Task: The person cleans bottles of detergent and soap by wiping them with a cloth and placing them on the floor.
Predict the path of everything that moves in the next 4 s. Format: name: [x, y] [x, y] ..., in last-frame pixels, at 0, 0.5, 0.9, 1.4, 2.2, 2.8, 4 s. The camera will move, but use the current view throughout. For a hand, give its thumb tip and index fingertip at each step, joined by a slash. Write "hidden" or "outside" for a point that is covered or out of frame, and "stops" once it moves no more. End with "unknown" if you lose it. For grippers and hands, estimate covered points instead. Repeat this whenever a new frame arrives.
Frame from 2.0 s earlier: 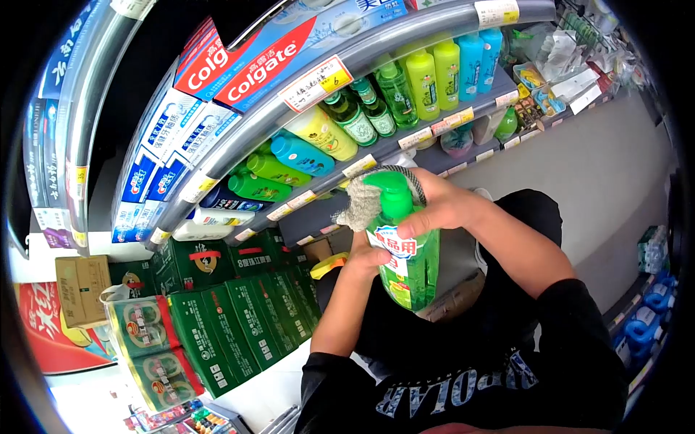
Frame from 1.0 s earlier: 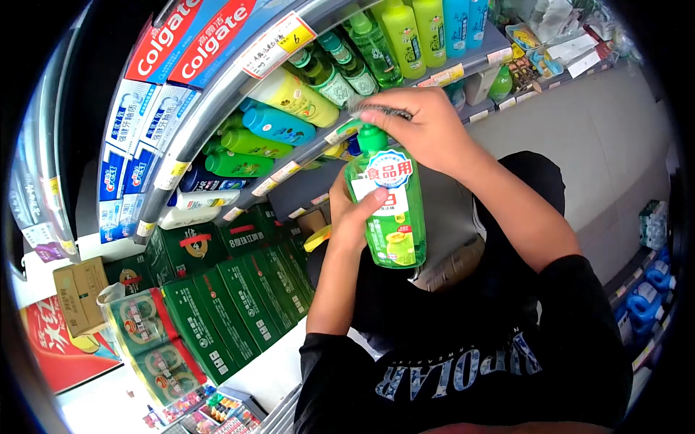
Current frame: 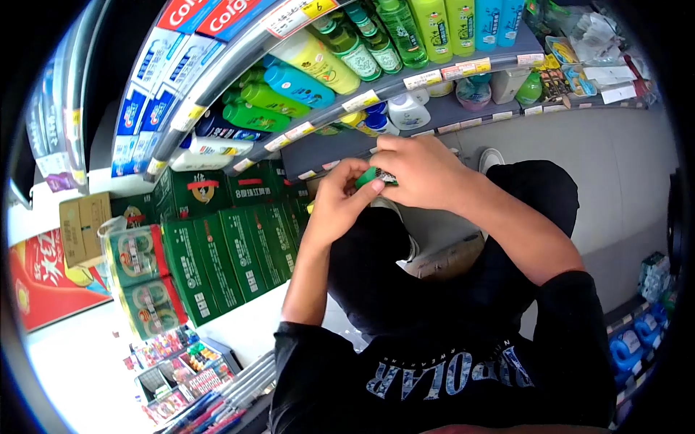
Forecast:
gray cleaning cloth: [388, 179] [470, 181] [413, 109] [398, 106] [403, 102] [432, 110] [402, 117]
green pump bottle of dish soap: [371, 181] [404, 196] [392, 203] [393, 201] [381, 196] [388, 189] hidden
left hand: [386, 187]/[373, 172] [396, 198]/[375, 200] [377, 214]/[367, 210] [378, 200]/[368, 206] [369, 210]/[363, 197] [374, 208]/[366, 197] [322, 148]/[304, 138]
right hand: [385, 187]/[385, 169] [423, 146]/[421, 134] [428, 117]/[422, 106] [412, 114]/[404, 102] [422, 111]/[412, 102] [428, 110]/[422, 102] [411, 76]/[383, 92]

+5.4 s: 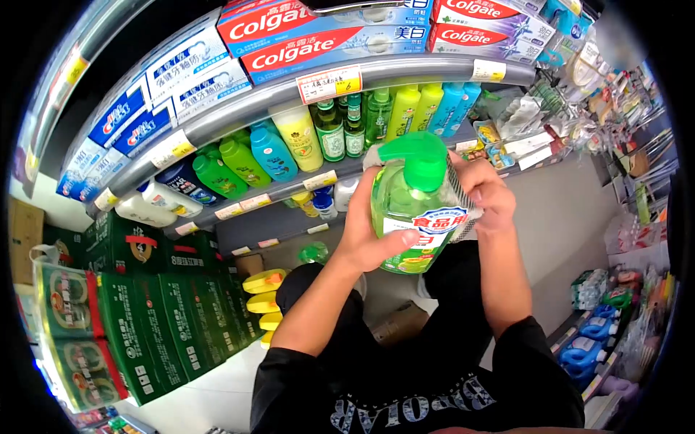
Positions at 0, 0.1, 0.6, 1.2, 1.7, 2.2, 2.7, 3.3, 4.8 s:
gray cleaning cloth: [463, 197] [451, 195] [438, 182] [456, 172] [466, 162] [465, 195] [461, 201] [477, 215] [464, 183]
green pump bottle of dish soap: [416, 212] [414, 207] [409, 187] [412, 183] [421, 194] [427, 207] [420, 218] [427, 252] [409, 226]
left hand: [415, 233]/[405, 170] [415, 235]/[403, 170] [424, 213]/[390, 171] [426, 208]/[387, 169] [438, 218]/[410, 178] [444, 233]/[417, 193] [440, 234]/[415, 194] [437, 248]/[433, 197] [412, 211]/[391, 179]
right hand: [483, 193]/[448, 200] [476, 208]/[440, 206] [449, 222]/[428, 196] [451, 203]/[459, 195] [469, 207]/[455, 179] [465, 194]/[457, 176] [459, 180]/[456, 179] [476, 241]/[449, 169] [466, 173]/[454, 146]

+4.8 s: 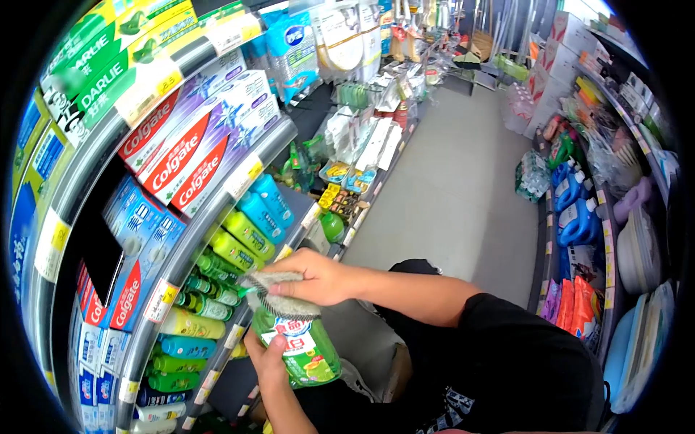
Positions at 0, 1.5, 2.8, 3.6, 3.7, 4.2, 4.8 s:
gray cleaning cloth: [282, 295] [266, 304] [276, 305] [307, 315] [306, 318] [299, 324] [307, 325]
green pump bottle of dish soap: [293, 339] [251, 333] [260, 396] [322, 408] [322, 407] [325, 397] [319, 399]
left hand: [277, 335]/[259, 313] [219, 342]/[224, 317] [249, 396]/[238, 401] [329, 419]/[320, 412] [330, 415]/[323, 407] [328, 410]/[324, 401] [321, 408]/[315, 400]
right hand: [275, 290]/[254, 275] [282, 360]/[255, 308] [276, 308]/[274, 299] [301, 311]/[289, 300] [298, 314]/[287, 304] [295, 321]/[286, 311] [307, 321]/[292, 312]

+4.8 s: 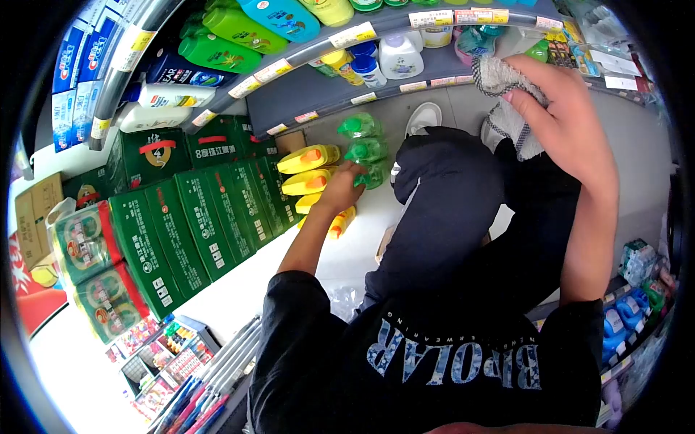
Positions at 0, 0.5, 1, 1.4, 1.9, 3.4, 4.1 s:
gray cleaning cloth: [508, 100] [504, 68] [506, 59] [498, 55] [492, 56] [488, 50] [492, 41]
left hand: [361, 186]/[363, 174] outside unknown
right hand: [514, 95]/[506, 66] [505, 53]/[496, 51] [508, 53]/[504, 45] [496, 49]/[497, 46] [493, 58]/[500, 61] [498, 62]/[501, 64] [496, 40]/[496, 53]

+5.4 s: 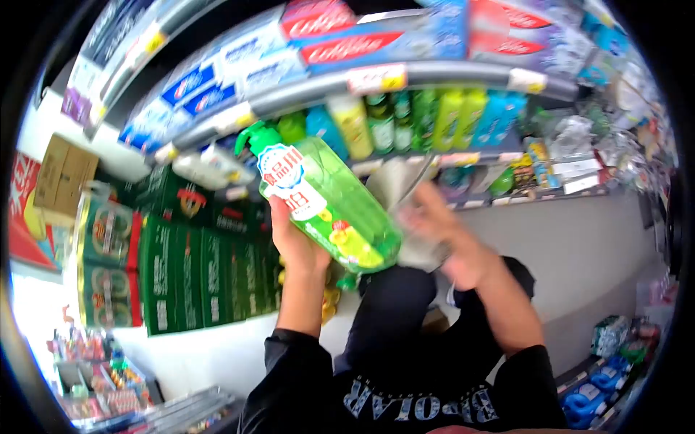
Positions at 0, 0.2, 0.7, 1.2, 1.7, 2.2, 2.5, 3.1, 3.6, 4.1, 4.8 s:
gray cleaning cloth: [404, 206] [462, 198] [581, 184] [564, 202] [556, 204] [563, 159] [558, 152] [571, 198] [566, 192] [570, 181] [552, 169]
green pump bottle of dish soap: [326, 203] [409, 150] [551, 179] [547, 171] [528, 183] [532, 202] [524, 193] [529, 167] [523, 159] [522, 175] [527, 212]
left hand: [266, 198]/[290, 167] [360, 151]/[393, 119] [548, 186]/[504, 107] [531, 207]/[511, 169] [505, 187]/[501, 194] [499, 223]/[494, 186] [489, 216]/[483, 179] [491, 202]/[471, 147] [497, 195]/[474, 145] [491, 205]/[479, 158] [488, 222]/[490, 194]
right hand: [430, 257]/[399, 207] [458, 250]/[447, 191] [545, 216]/[572, 144] [574, 180]/[571, 151] [576, 185]/[537, 149] [576, 205]/[566, 154] [564, 186]/[559, 160] [571, 204]/[564, 141] [537, 209]/[566, 135] [579, 190]/[542, 144] [569, 240]/[548, 183]

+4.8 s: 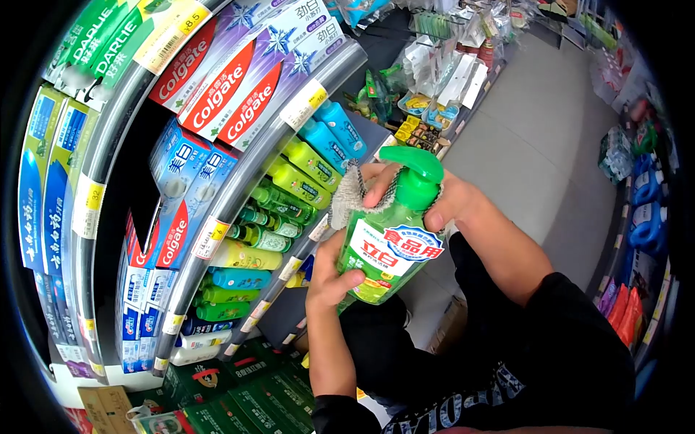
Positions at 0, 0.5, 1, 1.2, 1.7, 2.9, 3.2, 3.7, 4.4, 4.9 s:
gray cleaning cloth: [353, 193] [384, 151] [376, 145] [369, 143] [409, 165] [387, 231] [359, 253] [372, 259] [373, 344] [454, 346]
green pump bottle of dish soap: [388, 233] [366, 206] [365, 209] [377, 221] [385, 238] [365, 237] [357, 263] [344, 304] [355, 375] [382, 357]
left hand: [362, 273]/[365, 228] [361, 249]/[330, 215] [365, 250]/[340, 216] [370, 257]/[343, 224] [379, 270]/[352, 238] [367, 236]/[365, 235] [350, 251]/[349, 256] [333, 319]/[319, 319] [349, 389]/[339, 398] [385, 363]/[378, 367]
right hand: [436, 234]/[368, 204] [380, 181]/[361, 136] [384, 175]/[374, 111] [396, 158]/[382, 119] [401, 136]/[392, 131] [374, 242]/[369, 223] [351, 273]/[345, 243] [374, 258]/[356, 246] [367, 346]/[343, 333] [515, 381]/[488, 411]

